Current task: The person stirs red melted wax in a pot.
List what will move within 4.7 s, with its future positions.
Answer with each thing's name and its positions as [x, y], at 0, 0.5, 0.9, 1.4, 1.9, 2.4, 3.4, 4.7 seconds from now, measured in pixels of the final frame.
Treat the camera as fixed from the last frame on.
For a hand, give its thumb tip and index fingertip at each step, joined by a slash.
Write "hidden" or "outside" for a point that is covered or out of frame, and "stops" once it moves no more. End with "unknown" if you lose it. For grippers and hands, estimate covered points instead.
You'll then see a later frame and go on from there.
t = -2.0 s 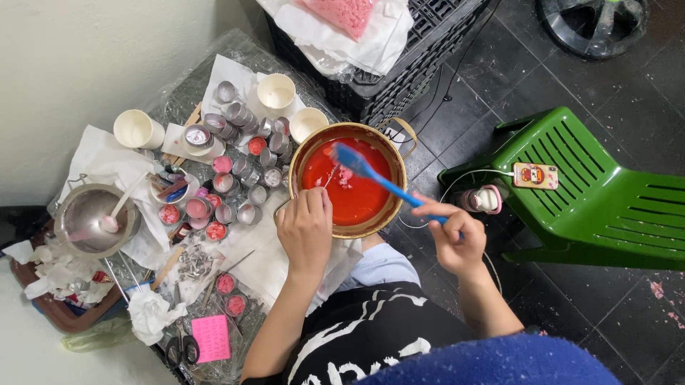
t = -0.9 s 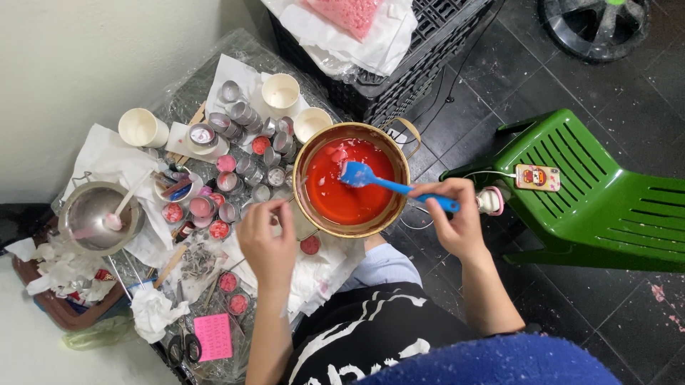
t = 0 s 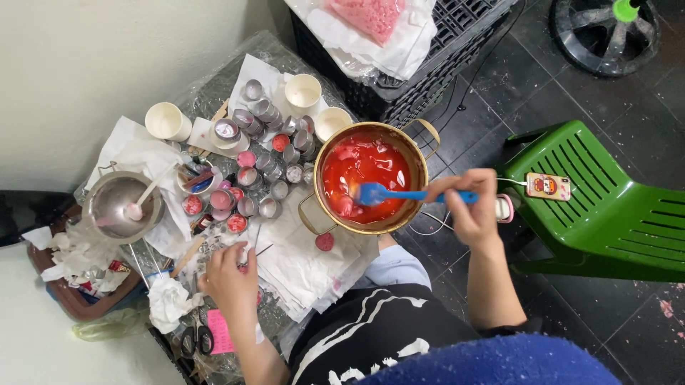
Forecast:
blue silicone spatula: [413, 196] [438, 175] [411, 135] [356, 126] [334, 150] [359, 140] [384, 187] [412, 146]
left hand: [252, 251]/[243, 244] [320, 232]/[311, 209] [294, 193]/[283, 170] [288, 177]/[289, 168] [287, 173]/[290, 170] [289, 172]/[291, 169] [288, 176]/[293, 174] [315, 211]/[303, 203]
right hand: [451, 190]/[462, 182] [473, 172]/[490, 161] [441, 125]/[434, 118] [367, 123]/[370, 105] [344, 154]/[342, 143] [369, 135]/[373, 128] [388, 173]/[391, 180] [415, 152]/[415, 143]

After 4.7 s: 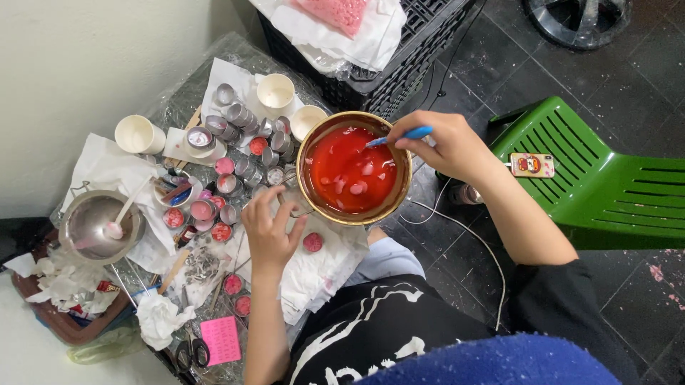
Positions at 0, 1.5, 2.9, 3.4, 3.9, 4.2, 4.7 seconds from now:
blue silicone spatula: [394, 138] [410, 188] [372, 185] [381, 185] [379, 199] [383, 201] [396, 184]
left hand: [304, 211]/[291, 204] [335, 240]/[324, 229] [339, 240]/[329, 242] stops
right hand: [397, 143]/[396, 135] [402, 185]/[410, 183] [369, 189]/[375, 186] [374, 183]/[374, 183] [378, 198]/[379, 199] [385, 200]/[386, 204] [397, 176]/[399, 184]

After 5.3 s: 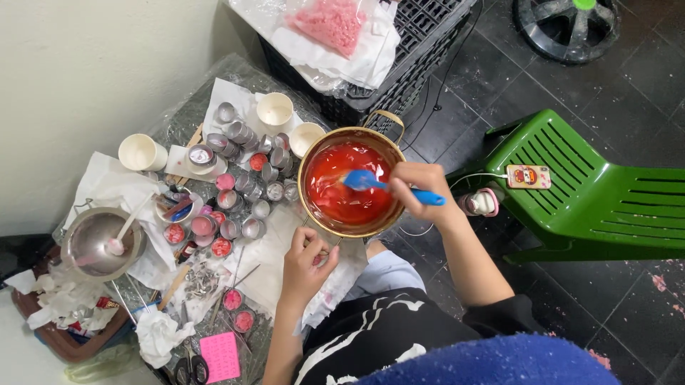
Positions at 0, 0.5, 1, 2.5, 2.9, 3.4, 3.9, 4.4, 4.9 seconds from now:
blue silicone spatula: [393, 188] [376, 194] [405, 182] [328, 178] [333, 181] [364, 143] [368, 162] [392, 170] [382, 186]
right hand: [395, 180]/[395, 190] [374, 192]/[375, 198] [412, 165]/[406, 182] [305, 178]/[328, 183] [306, 178]/[332, 183] [351, 100]/[363, 127] [364, 155]/[369, 159] [388, 164]/[391, 168] [383, 181]/[386, 190]

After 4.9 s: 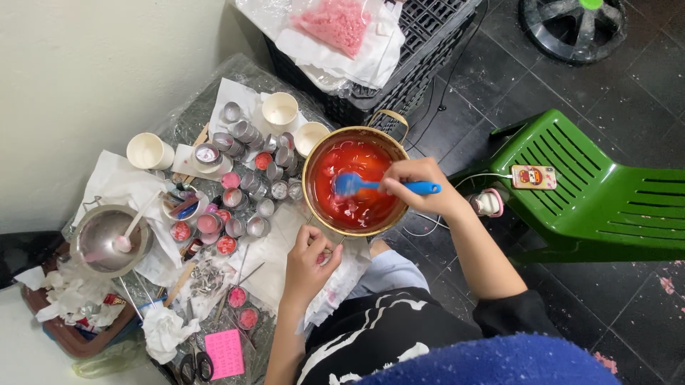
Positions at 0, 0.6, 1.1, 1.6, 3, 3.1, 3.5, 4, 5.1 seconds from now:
blue silicone spatula: [385, 186] [402, 173] [405, 184] [395, 169] [348, 127] [335, 137] [324, 170] [376, 135] [404, 171]
left hand: [341, 248]/[330, 250] [342, 248]/[330, 250] [341, 249]/[329, 251] [342, 248]/[330, 251] [328, 239]/[320, 245] [328, 239]/[320, 246] [328, 238]/[319, 245] [332, 241]/[321, 236] [340, 250]/[315, 245]
right hand: [386, 181]/[389, 190] [400, 163]/[398, 174] [405, 161]/[406, 184] [391, 161]/[392, 171] [343, 128]/[347, 124] [337, 138]/[334, 137] [335, 176]/[335, 175] [376, 148]/[367, 138] [397, 173]/[399, 170]

